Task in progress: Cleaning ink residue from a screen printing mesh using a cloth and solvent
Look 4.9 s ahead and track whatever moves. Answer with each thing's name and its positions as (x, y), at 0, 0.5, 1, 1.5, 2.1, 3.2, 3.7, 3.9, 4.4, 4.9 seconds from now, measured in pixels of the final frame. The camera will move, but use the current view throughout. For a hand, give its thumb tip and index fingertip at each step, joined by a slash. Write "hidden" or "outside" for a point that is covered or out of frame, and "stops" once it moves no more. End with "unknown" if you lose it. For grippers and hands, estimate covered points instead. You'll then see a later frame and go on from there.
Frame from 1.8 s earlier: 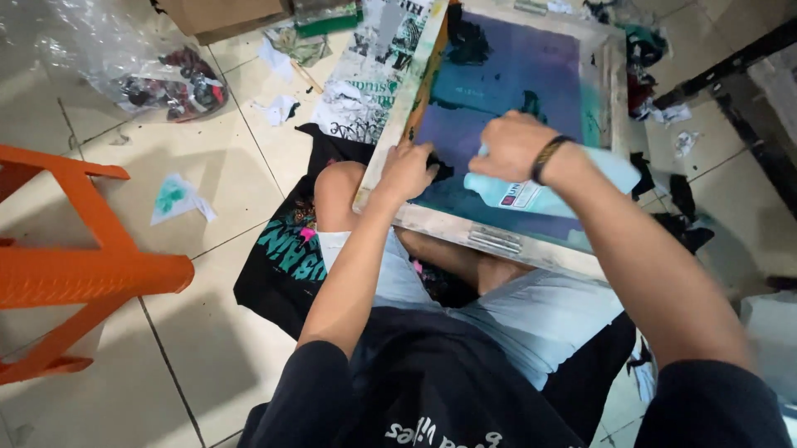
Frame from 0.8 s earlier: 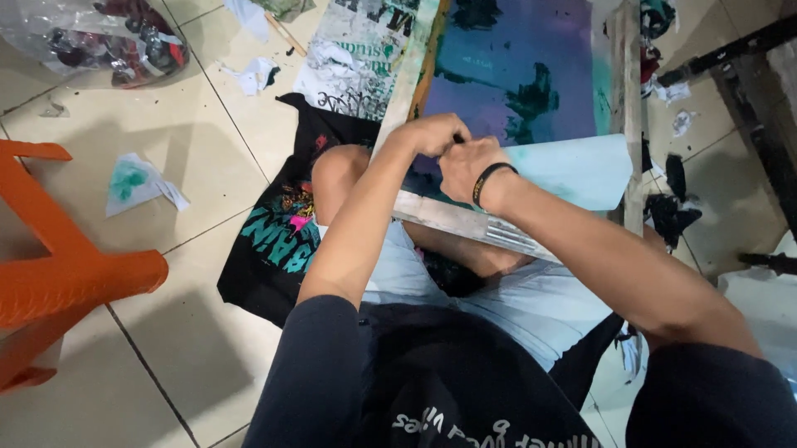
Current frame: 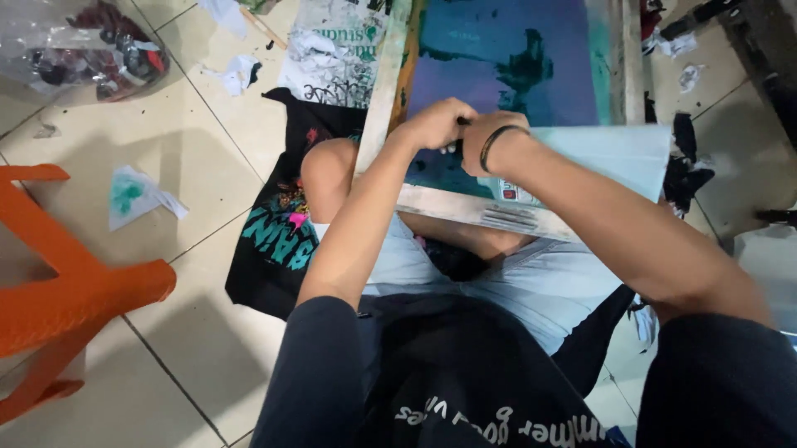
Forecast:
light blue plastic solvent bottle: (579, 162) (580, 169) (585, 169) (606, 112) (583, 112) (640, 53) (596, 136) (560, 150) (520, 136) (537, 138)
small black wiping cloth: (457, 134) (463, 136) (477, 141) (485, 151) (492, 159) (500, 161) (449, 125) (468, 117) (432, 136) (436, 149)
left hand: (467, 126)/(481, 125) (468, 129)/(481, 122) (488, 139)/(489, 124) (483, 145)/(487, 133) (500, 154)/(510, 126) (515, 158)/(526, 125) (449, 129)/(461, 107) (474, 122)/(474, 118) (447, 129)/(452, 121) (448, 146)/(452, 145)
right hand: (465, 151)/(492, 148) (466, 153)/(488, 137) (477, 170)/(506, 160) (608, 92)/(599, 77) (584, 87)/(573, 81) (649, 98)/(670, 25) (616, 167)/(629, 104) (579, 177)/(585, 127) (493, 160)/(523, 124) (518, 177)/(534, 127)

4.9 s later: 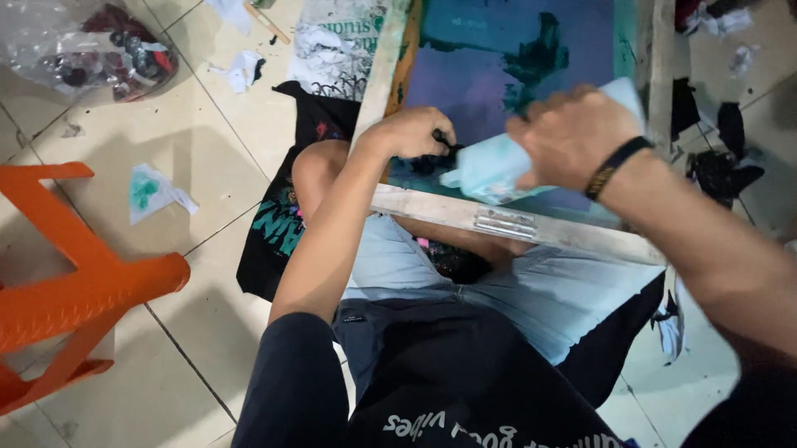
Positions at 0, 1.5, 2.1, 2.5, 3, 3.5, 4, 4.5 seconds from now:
light blue plastic solvent bottle: (536, 147) (558, 137) (618, 133) (646, 137) (704, 85) (718, 57) (739, 194) (730, 184)
small black wiping cloth: (436, 153) hidden (502, 128) (535, 103) (529, 141) (580, 77) (711, 127) (540, 108)
left hand: (447, 151)/(454, 148) (462, 136)/(466, 142) (505, 124)/(513, 119) (529, 101)/(542, 95) (530, 143)/(535, 132) (580, 68)/(580, 50) (702, 111)/(713, 105) (531, 112)/(544, 97)
right hand: (512, 189)/(534, 134) (501, 153)/(500, 140) (595, 170)/(596, 108) (651, 156)/(685, 96) (691, 111)/(727, 62) (678, 100)/(739, 66) (702, 197)/(734, 208) (731, 199)/(761, 161)

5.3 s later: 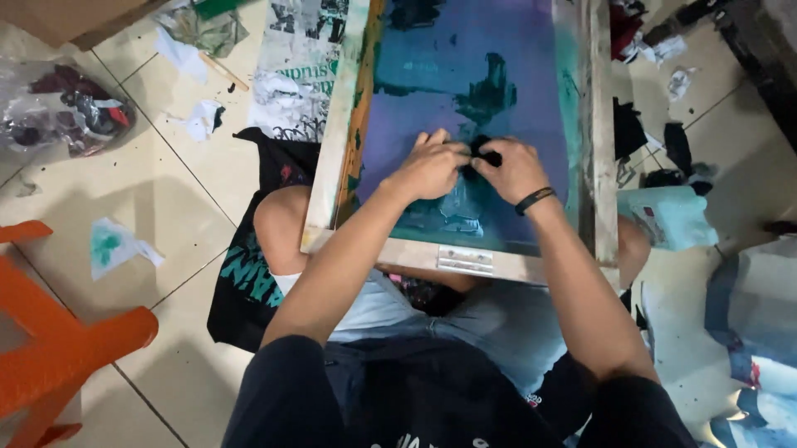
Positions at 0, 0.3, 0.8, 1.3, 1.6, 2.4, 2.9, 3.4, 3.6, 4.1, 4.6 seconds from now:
small black wiping cloth: (482, 154) (464, 153) (444, 181) (462, 206) (483, 225) (462, 232) (442, 216) (424, 195) (391, 210) (412, 223) (429, 229)
left hand: (456, 171)/(467, 165) (443, 153)/(458, 143) (425, 131)/(438, 118) (429, 134)/(441, 124) (439, 147)/(449, 139) (437, 155)/(448, 142) (429, 150)/(438, 138) (416, 145)/(427, 129) (419, 144)/(430, 128) (415, 144)/(425, 131) (419, 150)/(429, 137)
right hand: (475, 157)/(478, 146) (472, 161)/(463, 151) (447, 184)/(438, 177) (468, 213)/(461, 212) (485, 229)/(472, 216) (462, 234)/(455, 231) (448, 224)/(445, 219) (425, 204)/(426, 194) (401, 224)/(397, 217) (415, 236)/(413, 226) (424, 234)/(418, 225)

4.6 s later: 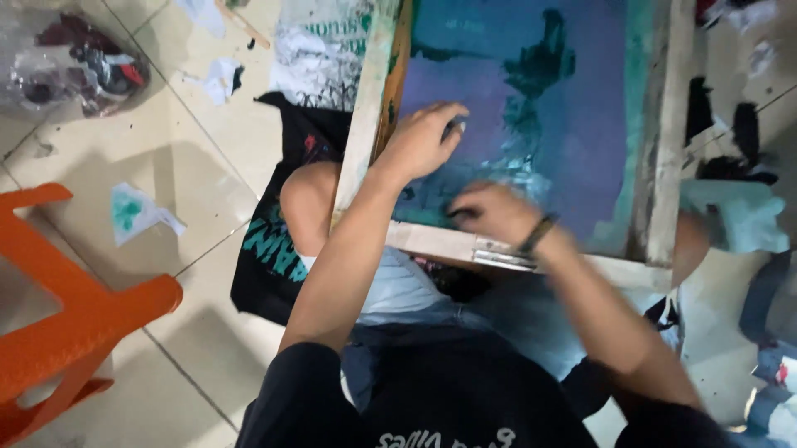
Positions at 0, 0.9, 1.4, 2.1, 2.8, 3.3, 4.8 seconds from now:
small black wiping cloth: (461, 214) (455, 208) (464, 203) (445, 187) (483, 217) (499, 215) (506, 165)
left hand: (458, 129)/(469, 113) (463, 134)/(474, 125) (454, 122)/(463, 112) (456, 134)/(464, 125) (445, 132)/(464, 117) (460, 142)/(468, 129) (482, 141)/(494, 137)
right hand: (455, 220)/(449, 210) (453, 221)/(447, 214) (465, 211)/(461, 204) (450, 199)/(442, 186) (481, 223)/(476, 215) (501, 228)/(493, 213) (505, 178)/(504, 169)

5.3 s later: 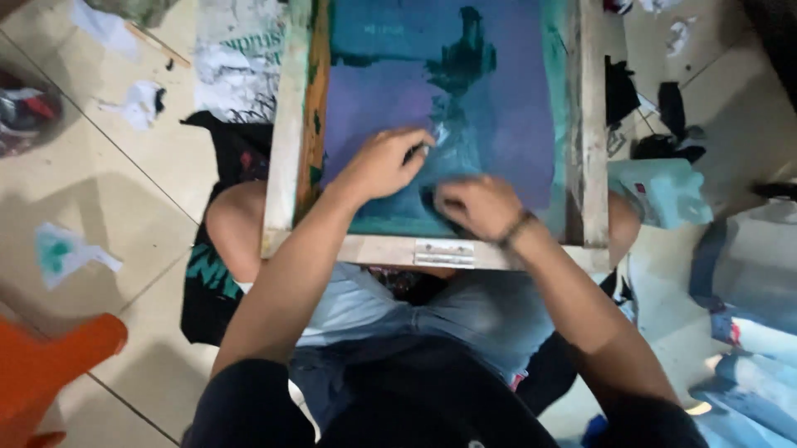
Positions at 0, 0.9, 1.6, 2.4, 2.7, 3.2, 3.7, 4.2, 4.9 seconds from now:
small black wiping cloth: (437, 199) (446, 176) (438, 206) (451, 187) (451, 181) (445, 190) (428, 192) (424, 210) (454, 180)
left hand: (422, 150)/(432, 147) (414, 138)/(430, 122) (414, 156)/(428, 133) (401, 146)/(409, 137) (402, 145)/(408, 132) (408, 152)/(415, 141) (416, 144)/(428, 131) (406, 129)/(419, 123) (403, 127)/(412, 125)
right hand: (440, 207)/(439, 203) (442, 183)/(442, 170) (431, 218)/(430, 208) (440, 181)/(447, 171) (447, 181)/(449, 166) (444, 186)/(453, 179) (433, 193)/(432, 193) (426, 221)/(416, 207) (451, 172)/(448, 159)

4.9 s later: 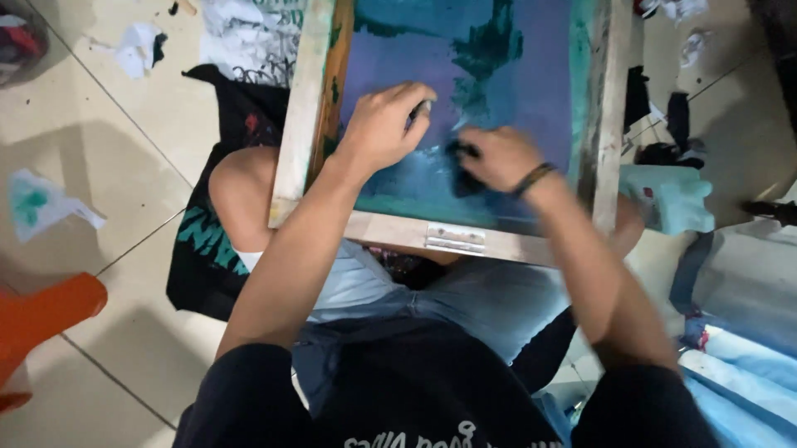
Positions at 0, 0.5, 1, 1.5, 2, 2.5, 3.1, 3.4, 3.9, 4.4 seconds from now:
small black wiping cloth: (464, 167) (434, 192) (487, 168) (440, 178) (432, 204) (468, 196) (393, 195) (382, 188) (385, 191) (387, 182)
left hand: (424, 105)/(433, 104) (433, 120)/(441, 119) (420, 129)/(428, 114) (438, 143)/(446, 130) (427, 119)/(436, 112) (426, 124)/(435, 117) (417, 108)/(421, 103) (403, 87)/(409, 73) (421, 110)/(428, 99) (405, 82)/(413, 80)
right hand: (463, 158)/(460, 145) (438, 202)/(430, 186) (488, 165)/(484, 149) (442, 186)/(433, 169) (428, 215)/(424, 204) (466, 205)/(460, 191) (393, 206)/(394, 196) (387, 198)/(393, 192) (390, 202)/(396, 194) (391, 191)/(405, 188)

